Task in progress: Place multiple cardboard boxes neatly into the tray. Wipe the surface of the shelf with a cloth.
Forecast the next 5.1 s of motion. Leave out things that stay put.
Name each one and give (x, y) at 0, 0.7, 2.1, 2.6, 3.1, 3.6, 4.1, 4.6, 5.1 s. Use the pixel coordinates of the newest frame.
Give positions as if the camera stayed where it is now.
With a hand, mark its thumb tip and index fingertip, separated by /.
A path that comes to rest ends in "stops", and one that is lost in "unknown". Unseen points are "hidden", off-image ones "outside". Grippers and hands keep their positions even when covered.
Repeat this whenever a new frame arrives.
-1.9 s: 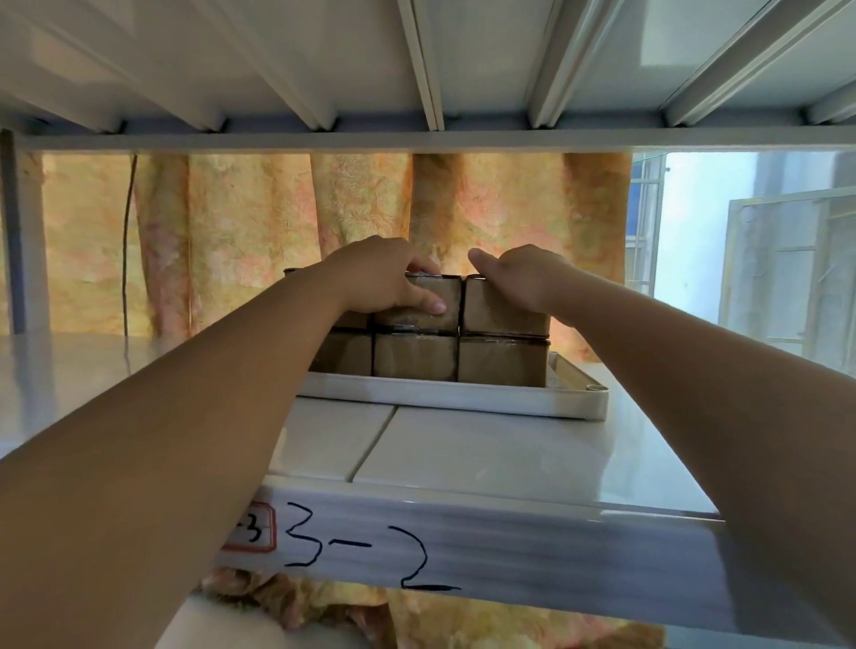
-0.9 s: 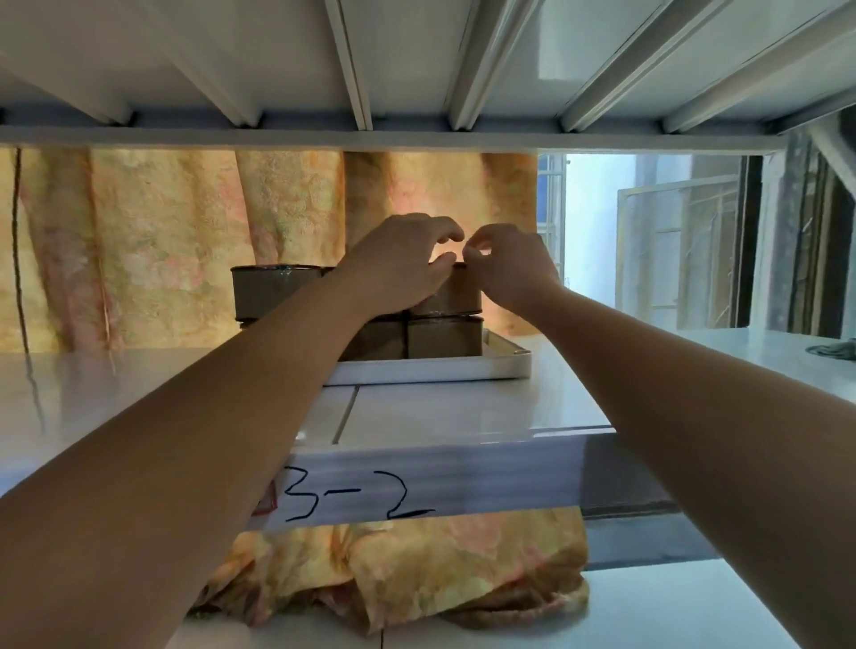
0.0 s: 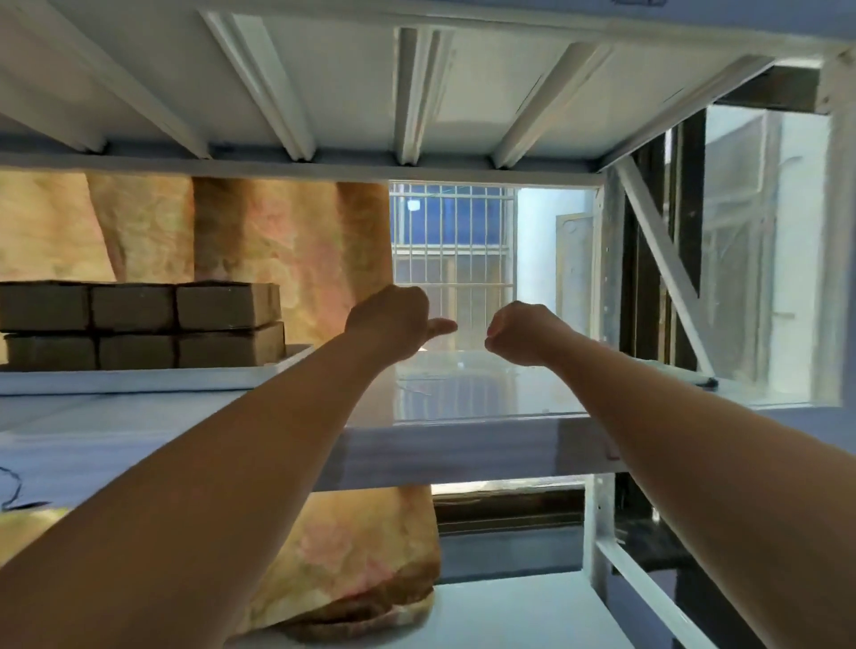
green cloth: (704, 383) (590, 368) (435, 323) (450, 317) (459, 355) (429, 401) (383, 401) (383, 381) (391, 360)
left hand: (454, 320)/(408, 332) (434, 341)/(459, 353) (439, 282)/(434, 263) (385, 265)/(387, 273) (374, 296)/(374, 309) (351, 359)/(351, 344) (336, 348)/(340, 357) (345, 343)/(351, 352) (330, 329)/(347, 339)
right hand: (490, 339)/(497, 339) (617, 358)/(614, 348) (431, 273)/(426, 276) (492, 281)/(477, 263) (525, 323)/(514, 321) (429, 357)/(417, 351) (337, 391)/(319, 383) (333, 368)/(331, 364) (334, 349)/(350, 358)

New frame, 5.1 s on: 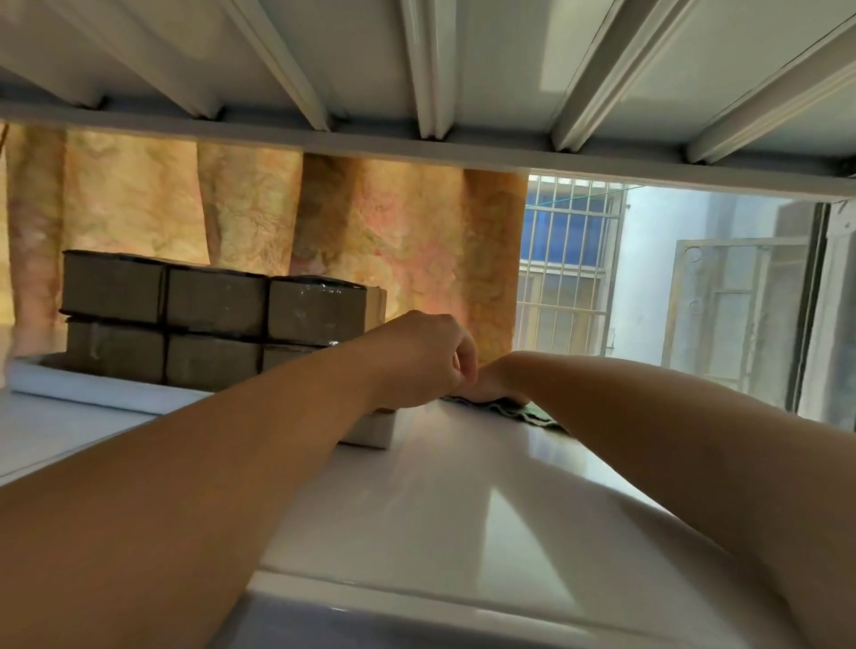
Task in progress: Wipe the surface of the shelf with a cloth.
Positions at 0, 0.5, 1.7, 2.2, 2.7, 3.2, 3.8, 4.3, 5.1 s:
green cloth: (512, 408) (526, 418) (666, 548) (628, 453) (603, 417) (637, 438) (741, 532) outside (772, 448)
left hand: (458, 364)/(479, 382) (458, 364)/(467, 372) (577, 383)/(585, 403) (554, 393)/(564, 413) (549, 434)/(557, 442) (555, 440)/(563, 455) (666, 460)/(668, 473) (815, 467)/(832, 434) (738, 476)/(751, 486)
right hand: (441, 383)/(455, 394) (453, 397)/(468, 402) (643, 530)/(559, 481) (539, 415)/(518, 407) (525, 386)/(533, 401) (581, 427)/(571, 432) (756, 548)/(676, 509) outside/(745, 527) (675, 414)/(682, 425)

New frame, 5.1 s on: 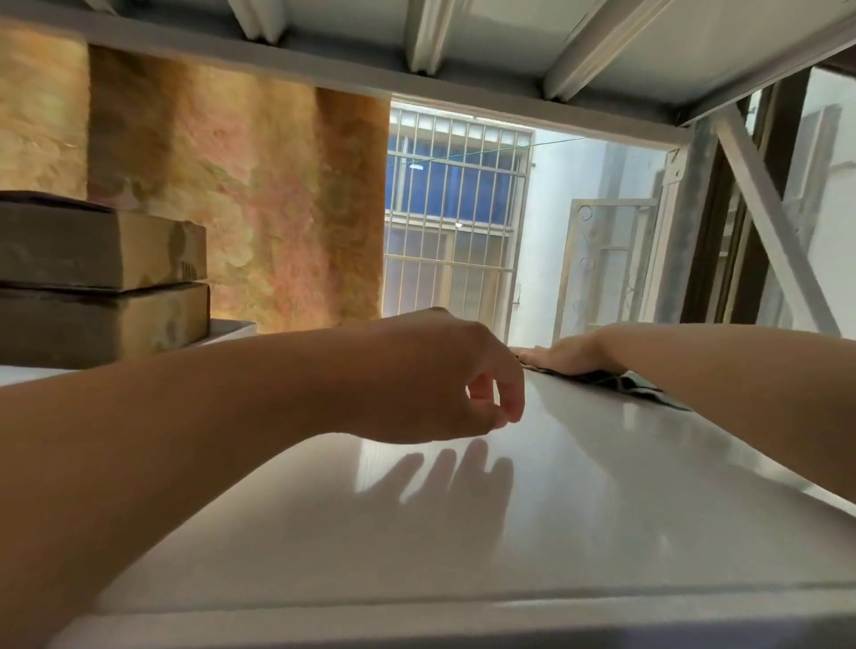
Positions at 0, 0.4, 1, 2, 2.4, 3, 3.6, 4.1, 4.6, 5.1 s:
green cloth: (599, 379) (598, 377) (612, 401) (708, 461) (673, 422) (684, 401) (637, 377) (574, 364) (601, 391) (625, 425)
left hand: (518, 405)/(534, 414) (509, 396)/(523, 406) (514, 391)/(529, 388) (637, 452)/(667, 468) (635, 455)/(672, 497) (638, 422)/(672, 459) (555, 404)/(578, 430) (540, 388)/(562, 413) (504, 391)/(519, 414) (511, 381)/(525, 392)
right hand: (520, 354)/(532, 365) (511, 353)/(518, 357) (595, 386)/(583, 380) (699, 451)/(641, 421) (670, 405)/(638, 396) (635, 376)/(646, 391) (596, 354)/(599, 362) (561, 352)/(567, 374) (610, 387)/(628, 423) (618, 418)/(603, 408)

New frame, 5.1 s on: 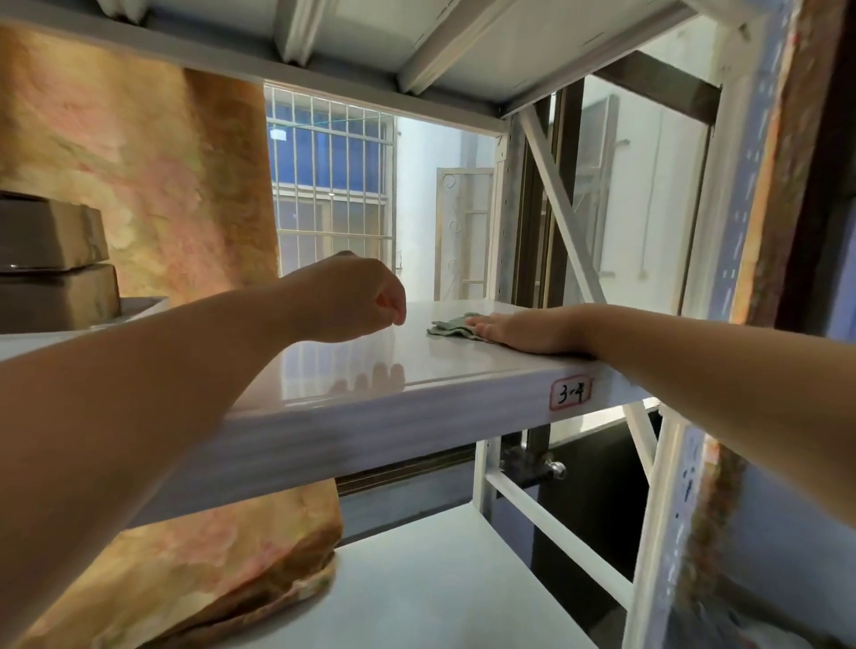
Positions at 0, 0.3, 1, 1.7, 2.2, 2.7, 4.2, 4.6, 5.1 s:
green cloth: (475, 331) (472, 350) (338, 385) (637, 368) (592, 364) (348, 353) outside (126, 402) (274, 351)
left hand: (401, 305)/(411, 313) (420, 266)/(432, 255) (404, 252)/(414, 255) (399, 293)/(406, 298) (423, 298)/(429, 307) (405, 288)/(413, 301) outside (198, 323)/(210, 339) (249, 292)/(255, 308)
right hand: (469, 324)/(463, 324) (438, 337)/(429, 332) (317, 338)/(315, 347) (554, 332)/(570, 367) (511, 329)/(499, 339) (349, 344)/(336, 338) outside (141, 381)/(116, 377) (206, 342)/(214, 336)

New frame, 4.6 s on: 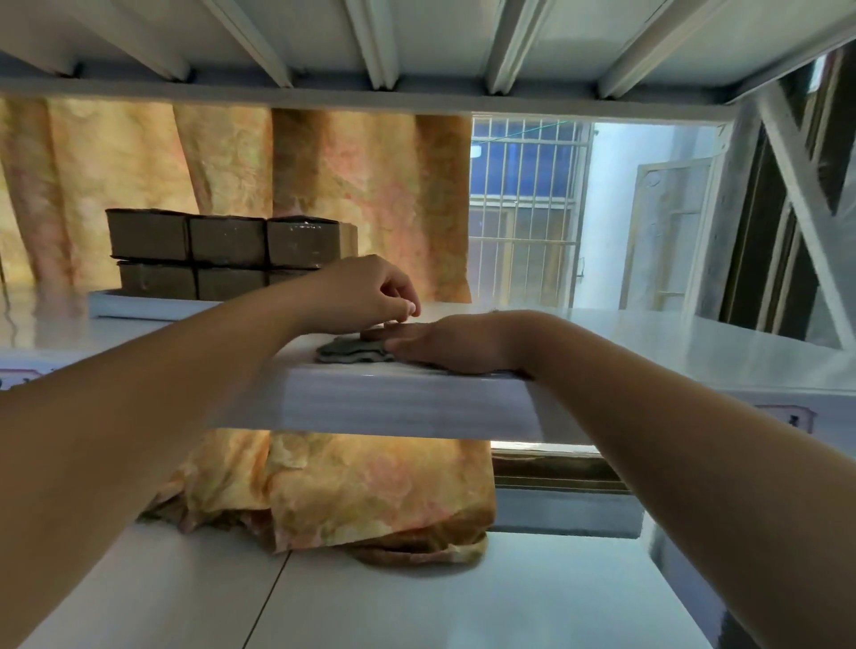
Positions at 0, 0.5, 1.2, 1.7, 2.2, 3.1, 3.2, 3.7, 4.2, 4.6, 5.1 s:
green cloth: (374, 352) (462, 335) (491, 333) (557, 355) (569, 353) (531, 329) (532, 317) (512, 250) (484, 255) (467, 252) (489, 253)
left hand: (418, 305)/(423, 318) (451, 285)/(454, 298) (437, 300)/(441, 311) (501, 309)/(480, 333) (483, 336)/(486, 332) (423, 273)/(450, 272) (418, 264)/(456, 271) (506, 196)/(523, 189) (494, 175)/(476, 168) (466, 207)/(463, 176) (442, 224)/(451, 188)
right hand: (384, 339)/(367, 336) (417, 321)/(420, 319) (438, 319)/(434, 313) (529, 299)/(501, 316) (632, 346)/(624, 340) (603, 294)/(602, 285) (600, 271)/(605, 263) (521, 186)/(529, 188) (501, 210)/(482, 200) (484, 228)/(488, 224) (509, 238)/(508, 237)

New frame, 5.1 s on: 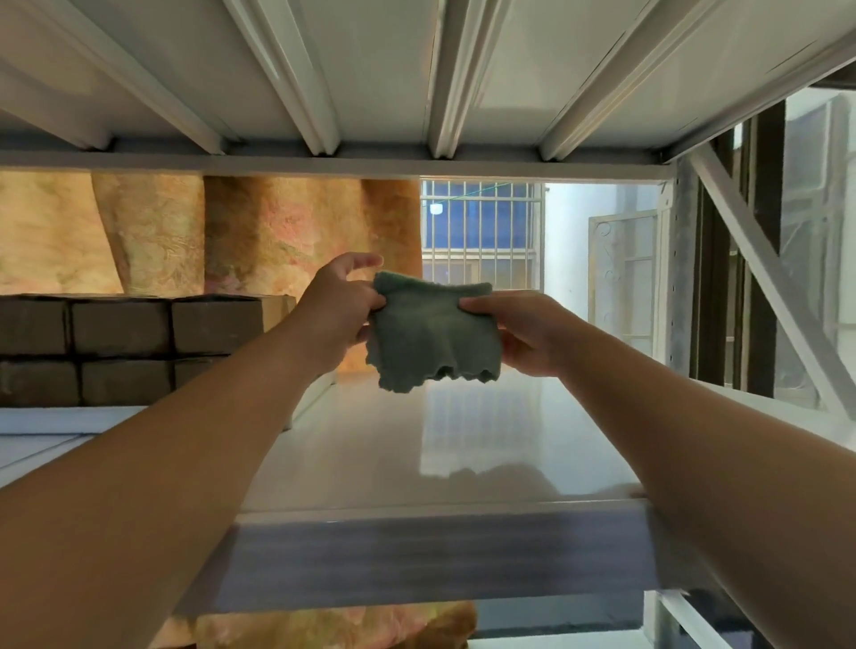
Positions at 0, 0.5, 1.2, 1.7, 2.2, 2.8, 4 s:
green cloth: (432, 332) (449, 372) (461, 312) (458, 300) (455, 315) (450, 305) (336, 323)
left hand: (381, 299)/(389, 258) (442, 334)/(442, 324) (426, 319)/(438, 294) (408, 290)/(428, 267) (400, 294)/(420, 295) (415, 300)/(423, 279) (320, 327)/(327, 307)
right hand: (457, 311)/(456, 308) (439, 311)/(430, 305) (476, 293)/(467, 282) (482, 288)/(491, 279) (486, 299)/(479, 301) (462, 311)/(446, 284) (366, 322)/(367, 326)

